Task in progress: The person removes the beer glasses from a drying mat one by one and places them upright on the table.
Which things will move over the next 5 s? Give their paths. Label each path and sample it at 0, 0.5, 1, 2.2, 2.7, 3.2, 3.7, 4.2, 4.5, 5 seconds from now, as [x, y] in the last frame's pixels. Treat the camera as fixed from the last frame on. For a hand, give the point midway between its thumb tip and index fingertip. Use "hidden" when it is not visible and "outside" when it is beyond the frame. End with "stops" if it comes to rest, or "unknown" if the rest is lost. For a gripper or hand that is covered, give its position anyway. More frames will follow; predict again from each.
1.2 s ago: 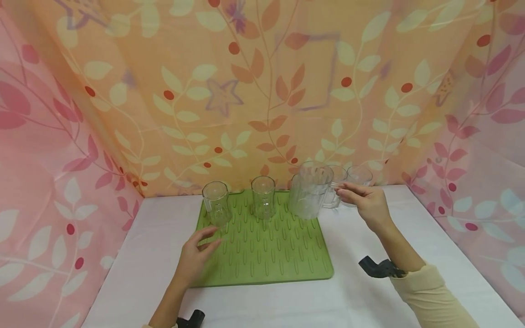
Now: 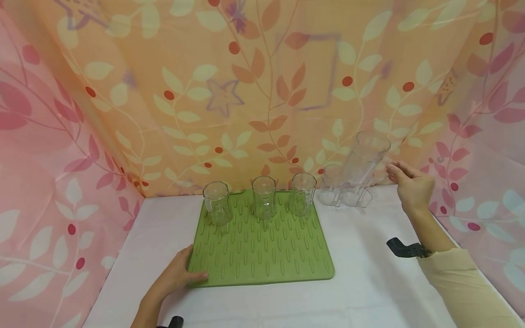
clear glass beer mug: [365, 160] [381, 157] [398, 156] [382, 182] stops
right hand: [391, 161] [408, 159] [423, 160] [403, 189] [401, 190] [401, 193] [399, 197] [373, 201] [357, 202] [332, 203]

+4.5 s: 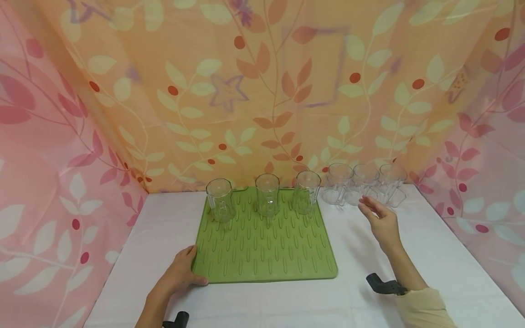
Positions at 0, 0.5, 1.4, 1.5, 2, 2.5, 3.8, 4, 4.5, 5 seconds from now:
right hand: [362, 201] [337, 202] [310, 206] [310, 206] [319, 204] [324, 203] [329, 200] [329, 199] [329, 198] [324, 201]

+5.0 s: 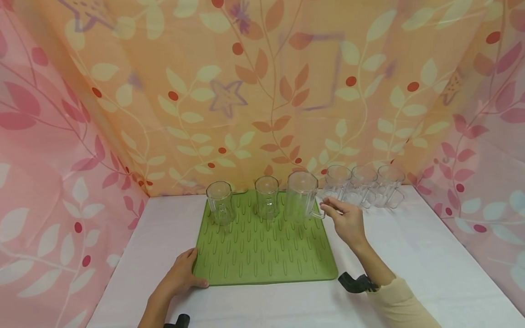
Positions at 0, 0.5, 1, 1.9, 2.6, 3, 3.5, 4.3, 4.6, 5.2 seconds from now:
clear glass beer mug: [299, 198] [292, 209] [290, 214] [290, 210] [285, 209] [284, 203] [281, 204] [275, 213] [273, 217] [272, 221]
right hand: [323, 202] [317, 214] [313, 219] [313, 216] [309, 216] [310, 217] [308, 218] [304, 222] [300, 224] [297, 230]

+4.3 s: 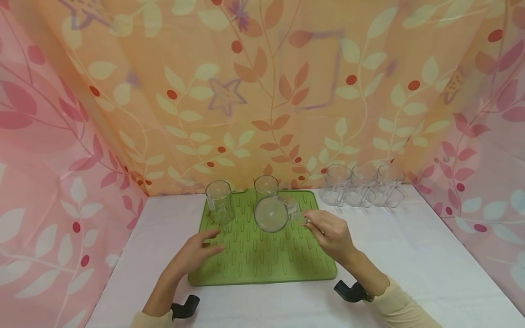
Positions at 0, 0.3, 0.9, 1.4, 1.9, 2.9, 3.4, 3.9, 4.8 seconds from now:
clear glass beer mug: [274, 213] [273, 217] [271, 221] [269, 225] [266, 229] [265, 229] stops
left hand: [220, 238] [235, 232] [247, 216] [257, 216] [261, 220] [258, 220] [258, 222] [255, 223] [255, 227]
right hand: [303, 222] [300, 224] [297, 230] [292, 235] [289, 239] [285, 240] [285, 239] [286, 229] [292, 216]

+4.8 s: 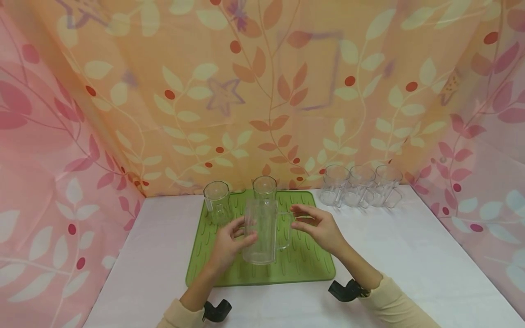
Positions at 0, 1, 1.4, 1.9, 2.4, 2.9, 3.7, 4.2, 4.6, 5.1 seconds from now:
clear glass beer mug: [261, 231] [265, 233] [266, 235] [268, 234] [268, 234] [272, 231] [289, 216] [306, 210] [322, 209] [335, 210]
left hand: [254, 228] [256, 232] [257, 232] [258, 233] [258, 233] [259, 232] [249, 237] [233, 240] [220, 245] [208, 250]
right hand: [291, 217] [289, 221] [291, 222] [292, 222] [292, 222] [297, 219] [317, 211] [332, 210] [346, 212] [360, 216]

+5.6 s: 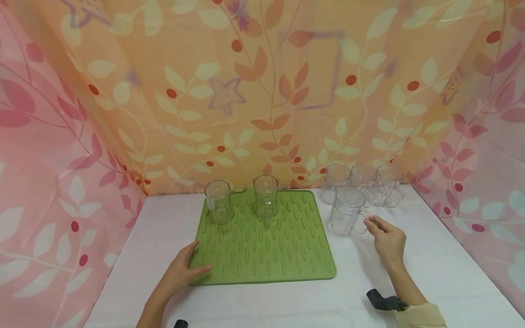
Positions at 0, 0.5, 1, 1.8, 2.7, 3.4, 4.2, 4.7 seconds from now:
left hand: [202, 256] [200, 262] [198, 266] stops
right hand: [369, 218] [372, 221] [372, 223] [360, 212] [280, 214] [262, 211] [276, 210] [281, 209]

